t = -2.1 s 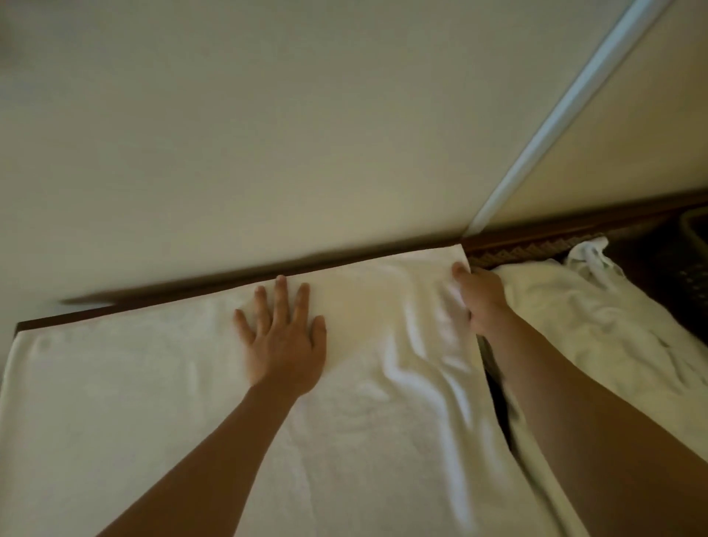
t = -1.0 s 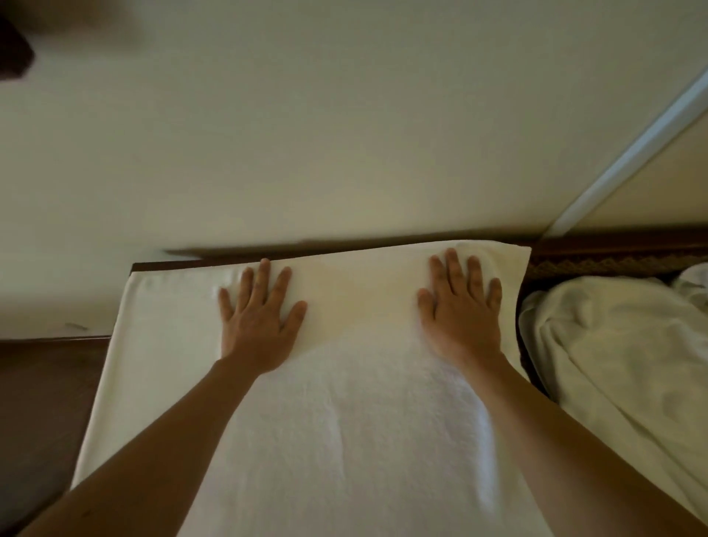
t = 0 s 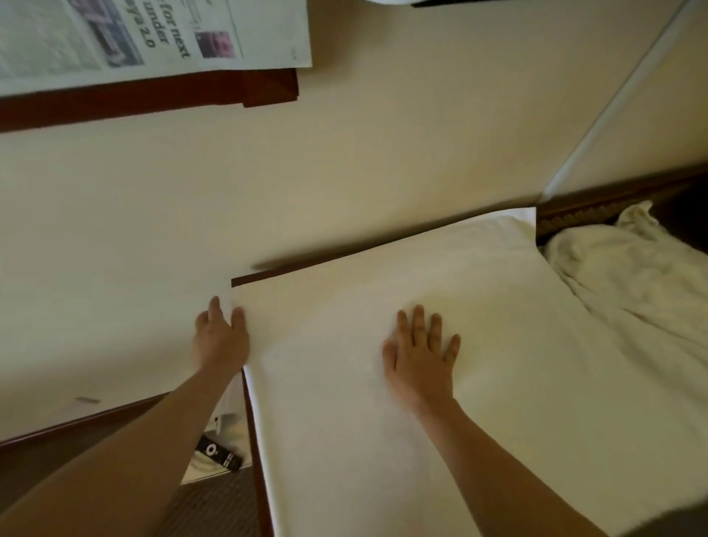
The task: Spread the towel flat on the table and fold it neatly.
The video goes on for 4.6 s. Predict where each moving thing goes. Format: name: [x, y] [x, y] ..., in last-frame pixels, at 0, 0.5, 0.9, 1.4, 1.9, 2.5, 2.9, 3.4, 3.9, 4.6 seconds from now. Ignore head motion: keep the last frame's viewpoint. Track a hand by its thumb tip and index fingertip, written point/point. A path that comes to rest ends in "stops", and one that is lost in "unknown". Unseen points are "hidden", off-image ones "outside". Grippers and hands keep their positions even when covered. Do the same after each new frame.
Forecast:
white hotel towel with gold lettering: [454, 399] [453, 426] [441, 437] [410, 464] [461, 416] [458, 375] [458, 369] [462, 381] [467, 408] [567, 511]
left hand: [237, 310]/[215, 301] [248, 339]/[232, 341] [188, 349]/[189, 352] [185, 282]/[191, 278] [461, 227]/[464, 224] [375, 260]/[359, 247] [376, 264]/[369, 242] [362, 280]/[338, 262] [398, 498]/[388, 451] outside
right hand: [390, 343]/[403, 312] [230, 495]/[270, 469] [224, 478]/[238, 466] [236, 397]/[235, 450] [526, 330]/[509, 352] [502, 240]/[511, 258] [478, 248]/[483, 233] [492, 247]/[497, 232] [538, 401]/[544, 367] outside

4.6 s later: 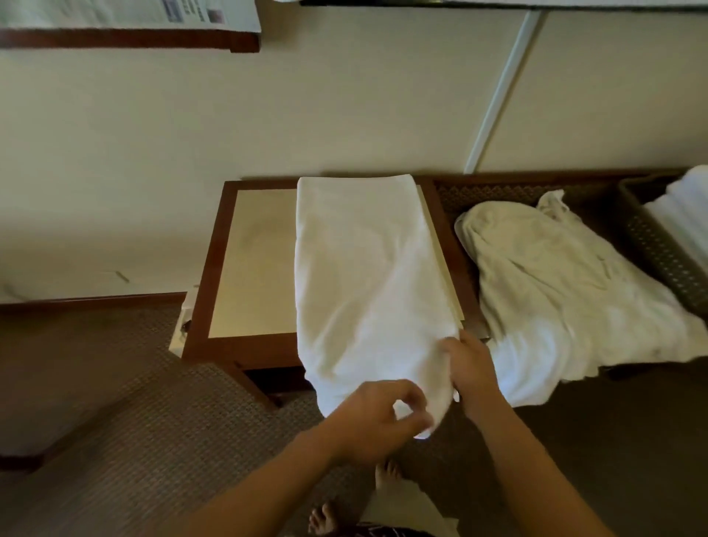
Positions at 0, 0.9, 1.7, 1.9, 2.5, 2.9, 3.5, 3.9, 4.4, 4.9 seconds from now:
left hand: [428, 408]/[425, 407] [320, 412]/[308, 405] [319, 428]/[319, 430] [306, 402]/[308, 396] [310, 347]/[325, 349] [305, 352]/[314, 357] [308, 347]/[319, 352] [309, 339]/[319, 354] [315, 327]/[303, 335] [307, 306]/[300, 322]
right hand: [440, 347]/[432, 345] [453, 345]/[453, 358] [449, 348]/[444, 348] [451, 342]/[443, 347] [459, 336]/[456, 346] [461, 344]/[474, 362] [472, 338]/[471, 346] [469, 333]/[472, 348] [454, 325]/[465, 338] [454, 306]/[463, 326]

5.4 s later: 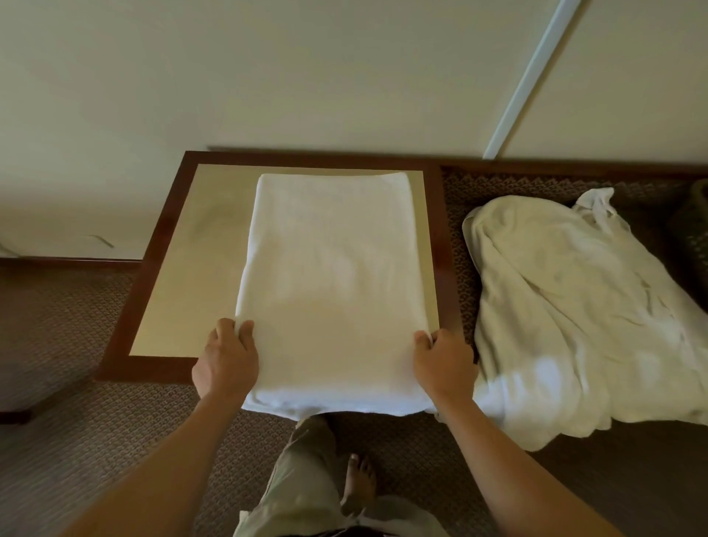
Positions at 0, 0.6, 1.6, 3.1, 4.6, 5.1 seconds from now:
white hotel towel with gold lettering: [335, 310] [334, 304] [327, 246] [315, 283] [313, 305] [315, 294]
left hand: [243, 321]/[235, 334] [281, 251]/[258, 232] [300, 142]/[290, 162] [200, 396]/[210, 390] [202, 381]/[229, 380] [219, 401]/[227, 400]
right hand: [422, 331]/[426, 350] [379, 260]/[399, 236] [377, 143]/[385, 164] [399, 393]/[406, 394] [413, 397]/[411, 396] [409, 400]/[414, 395]

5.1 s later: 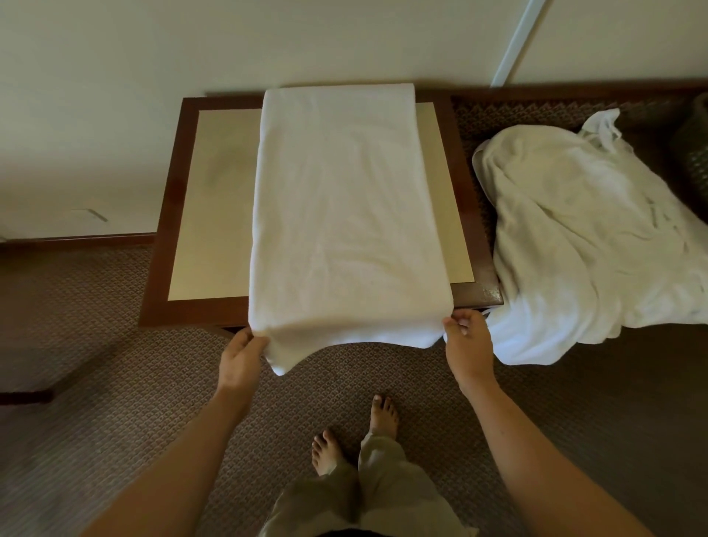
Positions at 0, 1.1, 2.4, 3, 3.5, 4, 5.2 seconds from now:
white hotel towel with gold lettering: [346, 227] [342, 258] [336, 244] [341, 221] [341, 219] [341, 219] [337, 260]
left hand: [264, 338]/[271, 336] [239, 369]/[260, 361] [230, 260]/[227, 293] [254, 223]/[251, 245] [320, 236]/[317, 218] [259, 239]/[239, 212] [227, 347]/[232, 318]
right hand: [446, 319]/[449, 315] [453, 369]/[434, 350] [440, 274]/[436, 278] [419, 233]/[431, 247] [361, 235]/[376, 206] [416, 243]/[443, 218] [433, 355]/[431, 317]

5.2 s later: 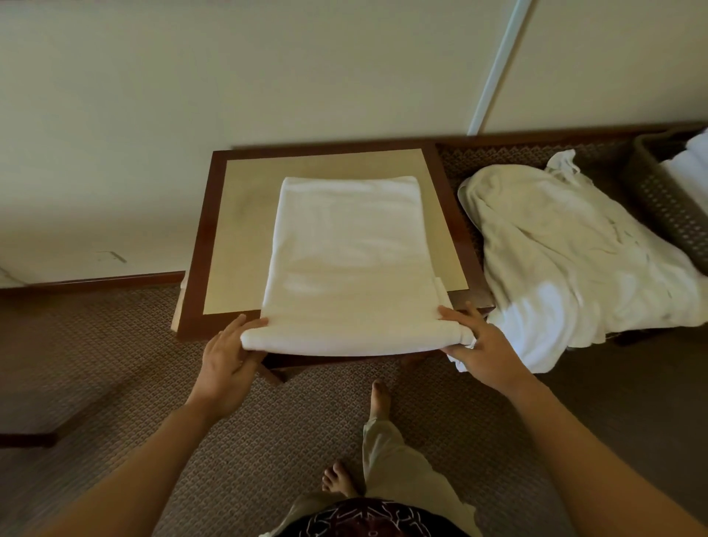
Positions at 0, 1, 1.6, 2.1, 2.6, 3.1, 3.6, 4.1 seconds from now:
white hotel towel with gold lettering: [352, 271] [356, 253] [334, 219] [317, 228] [318, 234] [312, 242] stops
left hand: [261, 347]/[264, 322] [289, 203]/[282, 214] [286, 207]/[268, 200] [286, 226]/[288, 241] [286, 222]/[267, 225] [273, 200]/[259, 221] [272, 171]/[262, 195] [261, 154]/[259, 180]
right hand: [440, 347]/[435, 313] [424, 201]/[424, 221] [404, 221]/[403, 234] [365, 207]/[376, 224] [358, 230]/[368, 246] [344, 209]/[362, 227] [338, 184]/[358, 201] [317, 201]/[346, 226]

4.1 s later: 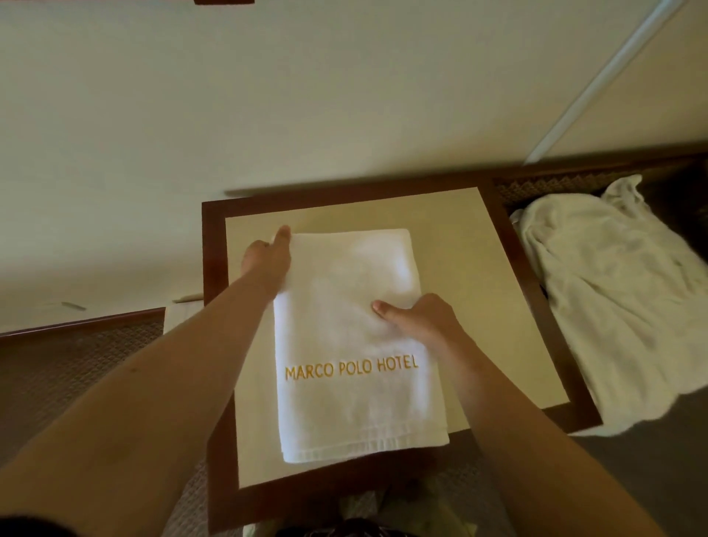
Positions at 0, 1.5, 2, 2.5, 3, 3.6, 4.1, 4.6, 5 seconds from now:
white hotel towel with gold lettering: [354, 341] outside outside outside outside outside outside outside outside
left hand: [282, 224]/[277, 252] outside outside outside outside outside outside outside outside
right hand: [374, 301]/[405, 318] outside outside outside outside outside outside outside outside

